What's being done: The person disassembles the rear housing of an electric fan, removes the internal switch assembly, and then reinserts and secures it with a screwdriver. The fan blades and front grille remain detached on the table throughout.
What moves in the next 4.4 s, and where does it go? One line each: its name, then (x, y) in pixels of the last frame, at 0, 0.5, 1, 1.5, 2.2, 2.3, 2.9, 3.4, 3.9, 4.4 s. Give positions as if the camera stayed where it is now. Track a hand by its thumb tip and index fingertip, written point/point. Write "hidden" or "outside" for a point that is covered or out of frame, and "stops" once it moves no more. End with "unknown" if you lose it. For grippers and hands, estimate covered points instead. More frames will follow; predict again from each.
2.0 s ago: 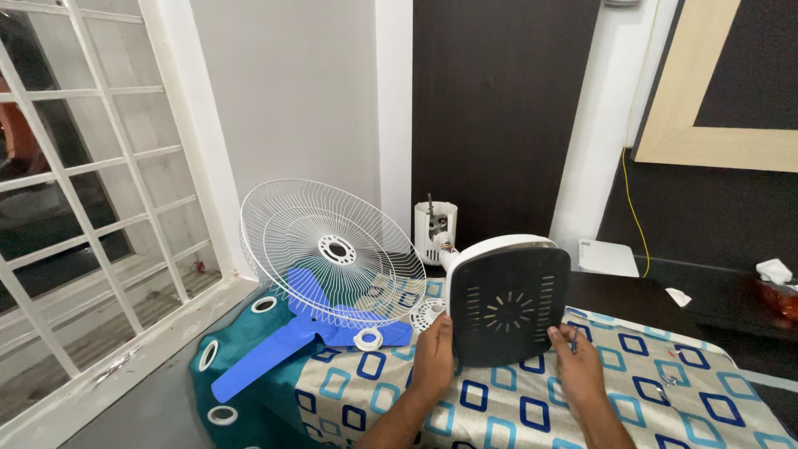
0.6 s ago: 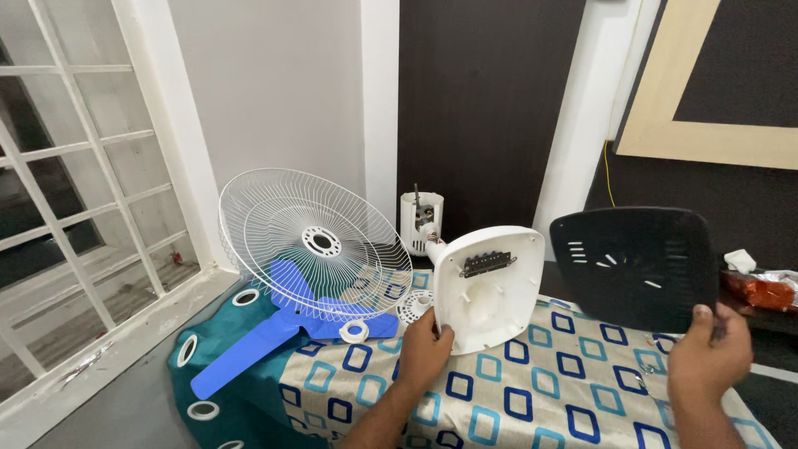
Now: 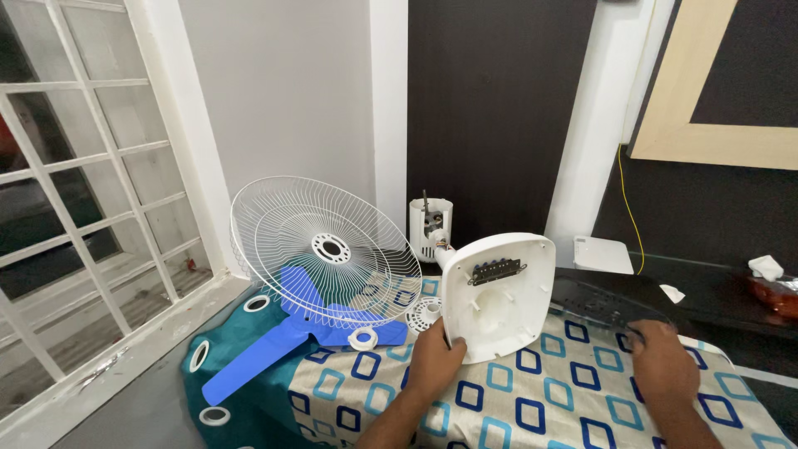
small blue screwdriver: (633, 335) (588, 340) (535, 345) (547, 350) (550, 346) stops
left hand: (462, 341)/(459, 322) (463, 341)/(460, 327) (471, 323)/(431, 282) (497, 275)/(497, 249) (493, 281)/(489, 248) (493, 280)/(487, 248) (516, 234)/(483, 250) (515, 237)/(479, 261) (513, 241)/(482, 254) (512, 240)/(484, 254)
right hand: (636, 342)/(640, 328) (594, 319)/(601, 323) (533, 345)/(529, 340) (538, 348)/(538, 343) (550, 342)/(540, 336) stops

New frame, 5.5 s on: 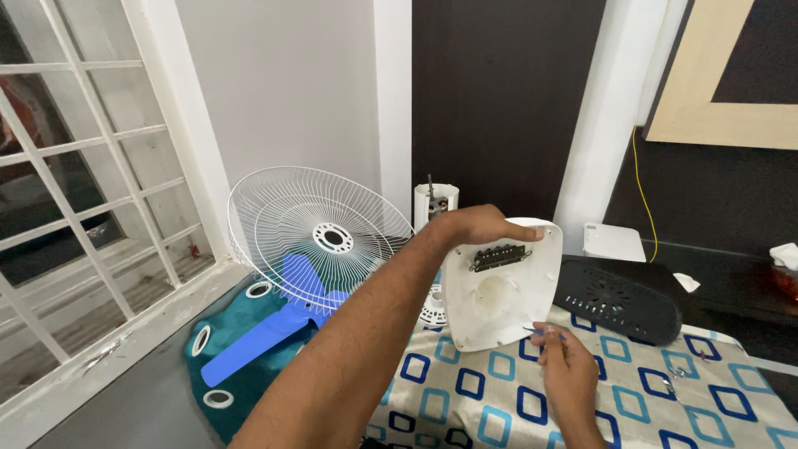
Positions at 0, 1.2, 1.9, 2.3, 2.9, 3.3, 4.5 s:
small blue screwdriver: (549, 333) (543, 267) (540, 268) (530, 266) (534, 265) stops
left hand: (537, 237)/(503, 234) (536, 247)/(502, 239) (499, 265)/(507, 245) stops
right hand: (549, 333)/(536, 328) (552, 277)/(545, 263) (549, 277)/(541, 263) (541, 285)/(532, 262) (546, 271)/(529, 265) (543, 271)/(532, 266) (541, 272)/(534, 277)

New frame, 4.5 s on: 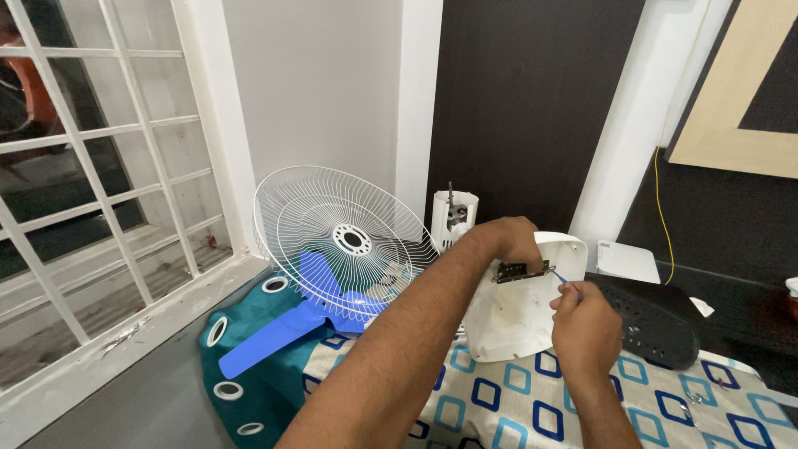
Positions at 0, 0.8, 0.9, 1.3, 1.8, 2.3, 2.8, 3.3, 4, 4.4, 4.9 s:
right hand: (569, 289)/(560, 293) (569, 290)/(568, 285) (567, 289)/(567, 283) (567, 291)/(568, 288) (572, 285)/(568, 295) (571, 287)/(564, 291) (566, 288)/(569, 283) (566, 292)/(563, 279) (569, 289)/(562, 276) (567, 292)/(573, 281) (573, 289)/(573, 291)

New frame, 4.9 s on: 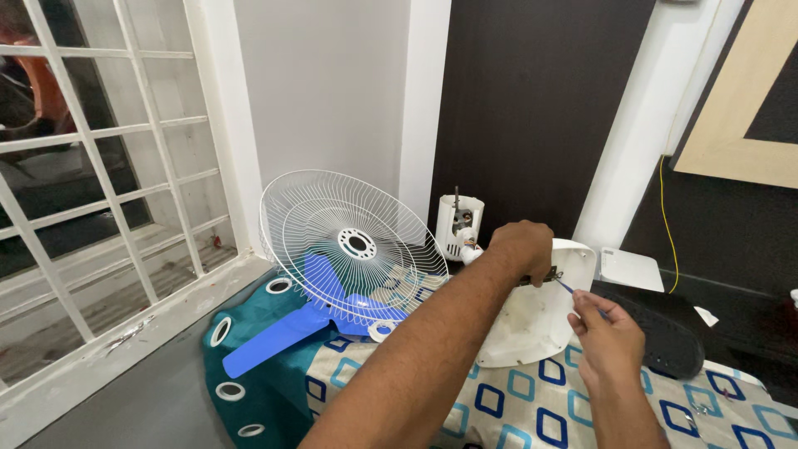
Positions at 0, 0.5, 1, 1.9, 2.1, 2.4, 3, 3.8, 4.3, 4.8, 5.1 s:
small blue screwdriver: (576, 294) (570, 277) (575, 280) (569, 283) (568, 284) (566, 285) (586, 284) (691, 387) (716, 407) stops
left hand: (535, 286)/(536, 260) (536, 285)/(536, 263) (534, 285)/(534, 259) (532, 285)/(535, 260) (533, 287)/(533, 263) (535, 287)/(537, 258) (534, 287)/(536, 260) (536, 287)/(538, 259) (534, 286)/(536, 262) (542, 286)/(542, 252) (545, 281)/(526, 220)
right hand: (581, 295)/(581, 297) (570, 280)/(558, 290) (561, 275)/(561, 283) (562, 270)/(557, 284) (560, 273)/(555, 285) (557, 274)/(561, 283) (559, 275)/(560, 287) (670, 386)/(679, 389) (701, 401)/(704, 409) (724, 410)/(727, 393) (731, 411)/(728, 400)

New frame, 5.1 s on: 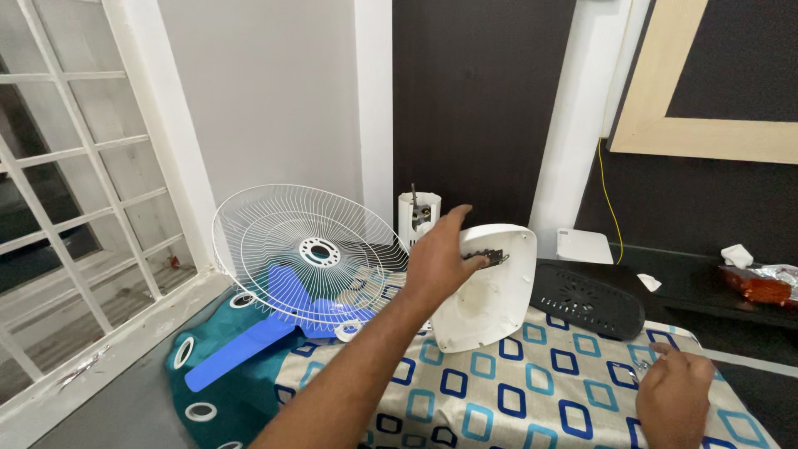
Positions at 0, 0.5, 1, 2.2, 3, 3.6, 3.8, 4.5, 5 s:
small blue screwdriver: (648, 364) (654, 356) (655, 363) (474, 284) (463, 276) (468, 280) stops
left hand: (487, 264)/(465, 209) (461, 280)/(446, 266) (456, 276)/(441, 275) (447, 295)/(450, 300) stops
right hand: (661, 363)/(659, 354) (665, 359)/(663, 357) (651, 359)/(657, 360) (487, 292)/(494, 296) (466, 282)/(470, 279) (475, 285)/(462, 290) (475, 282)/(463, 286) (472, 284)/(467, 288) (478, 287)/(467, 293)

